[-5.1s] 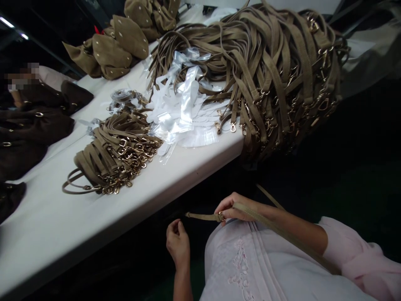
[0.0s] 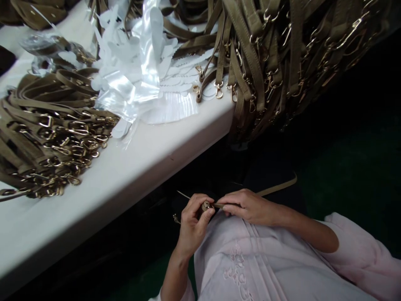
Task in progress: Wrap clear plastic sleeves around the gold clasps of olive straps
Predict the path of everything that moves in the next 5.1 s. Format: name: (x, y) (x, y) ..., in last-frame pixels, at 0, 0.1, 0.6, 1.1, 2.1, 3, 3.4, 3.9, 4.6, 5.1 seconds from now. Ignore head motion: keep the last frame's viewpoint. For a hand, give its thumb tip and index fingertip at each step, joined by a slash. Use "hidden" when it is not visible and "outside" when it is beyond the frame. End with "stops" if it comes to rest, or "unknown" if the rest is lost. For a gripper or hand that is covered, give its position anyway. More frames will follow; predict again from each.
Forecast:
olive strap with gold buckle and clasps: (217, 206) (212, 202) (204, 196) (206, 189) (216, 203) (216, 200) (210, 197) (228, 186) (222, 192) (225, 190)
left hand: (210, 208)/(212, 203) (206, 205)/(207, 199) (179, 201)/(176, 188) (177, 196)/(175, 184) (197, 209)/(198, 203) (205, 207)/(204, 198) (215, 202)/(216, 191) (218, 201)/(222, 190) (216, 196)/(214, 193) (216, 197)/(216, 193)
right hand: (223, 209)/(216, 211) (217, 207)/(212, 209) (220, 195)/(217, 198) (228, 188)/(224, 190) (230, 191)/(219, 190) (229, 197)/(220, 189) (212, 211)/(217, 199) (224, 184)/(224, 196) (223, 193)/(220, 198) (225, 193)/(222, 197)

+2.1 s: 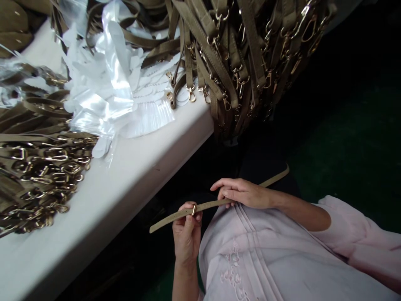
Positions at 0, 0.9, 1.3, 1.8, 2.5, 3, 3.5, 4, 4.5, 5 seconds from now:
olive strap with gold buckle and clasps: (210, 205) (210, 202) (203, 200) (220, 186) (215, 192) (217, 190) (212, 185) (210, 193) (214, 206) (226, 205)
left hand: (191, 215)/(192, 208) (199, 210)/(197, 202) (209, 204)/(209, 192) (211, 202)/(214, 191) (210, 198)/(208, 194) (210, 199)/(210, 194) (208, 197)/(208, 191) (205, 196)/(207, 192) (199, 205)/(206, 204) (221, 212)/(225, 205)
right hand: (221, 191)/(212, 191) (221, 197)/(212, 190) (206, 214)/(210, 201) (214, 185)/(218, 197) (215, 194)/(214, 199) (217, 193)/(215, 198) (216, 202)/(212, 204) (221, 205)/(209, 204) (228, 199)/(228, 202) (234, 191)/(226, 189)

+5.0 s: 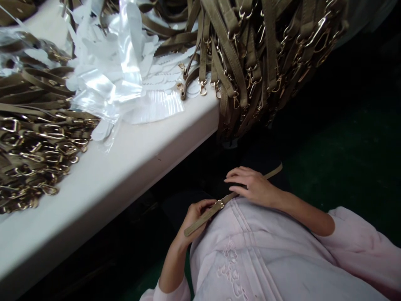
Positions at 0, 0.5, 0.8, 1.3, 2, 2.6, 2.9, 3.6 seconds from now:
olive strap with gold buckle and clasps: (222, 202) (213, 208) (218, 204) (221, 208) (219, 216) stops
left hand: (217, 210)/(221, 203) (220, 212)/(219, 204) (220, 212)/(219, 204) (223, 214)/(221, 208) (225, 220)/(225, 208) (222, 220)/(221, 210) stops
right hand: (232, 190)/(224, 187) (216, 219)/(212, 218) (224, 197)/(231, 204) (230, 208)/(238, 210) (221, 213)/(229, 214) (221, 214)/(230, 213) (214, 213)/(225, 211) (220, 218)/(219, 210)

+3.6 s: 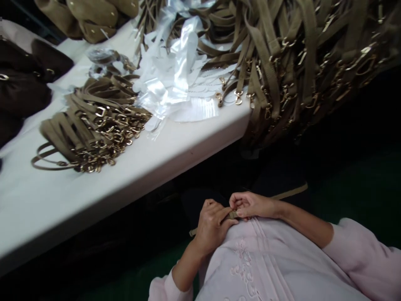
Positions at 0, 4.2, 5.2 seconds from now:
olive strap with gold buckle and clasps: (232, 215) (192, 218) (210, 227)
left hand: (238, 219)/(235, 211) (122, 215)/(136, 205) (138, 235)/(145, 228)
right hand: (237, 215)/(234, 210) (179, 82)/(185, 94) (179, 71)/(178, 74)

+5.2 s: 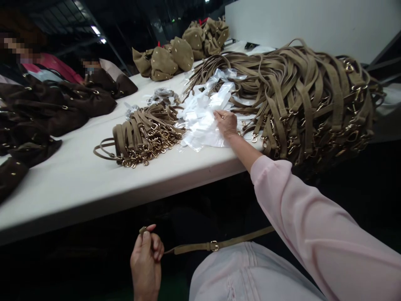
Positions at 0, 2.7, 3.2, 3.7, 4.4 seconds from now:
olive strap with gold buckle and clasps: (213, 246) hidden hidden (204, 224) (203, 239)
clear plastic sleeve: (214, 117) (206, 35) (202, 189) (216, 197) (204, 222)
right hand: (215, 113)/(213, 114) (215, 29)/(226, 27) (207, 231)/(191, 231) (216, 181)/(211, 178) (213, 240)/(216, 243)

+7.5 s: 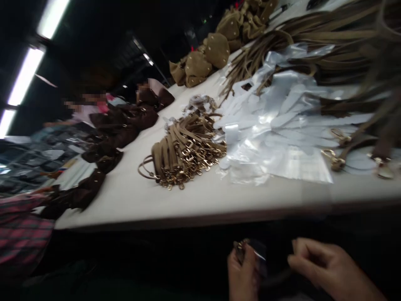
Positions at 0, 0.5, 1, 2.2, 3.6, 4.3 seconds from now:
olive strap with gold buckle and clasps: (240, 251) (263, 269) (267, 280) outside (283, 294) (276, 286)
clear plastic sleeve: (259, 258) (280, 259) (300, 270) (303, 254) (295, 251) (288, 251)
left hand: (246, 243)/(250, 255) (280, 265)/(280, 275) (256, 261)/(267, 254) outside (293, 291)/(297, 292) (287, 283)/(291, 285)
right hand: (286, 245)/(310, 277) (287, 269)/(282, 282) (290, 260)/(302, 279) (300, 248)/(311, 271) (289, 244)/(296, 262) (284, 253)/(290, 268)

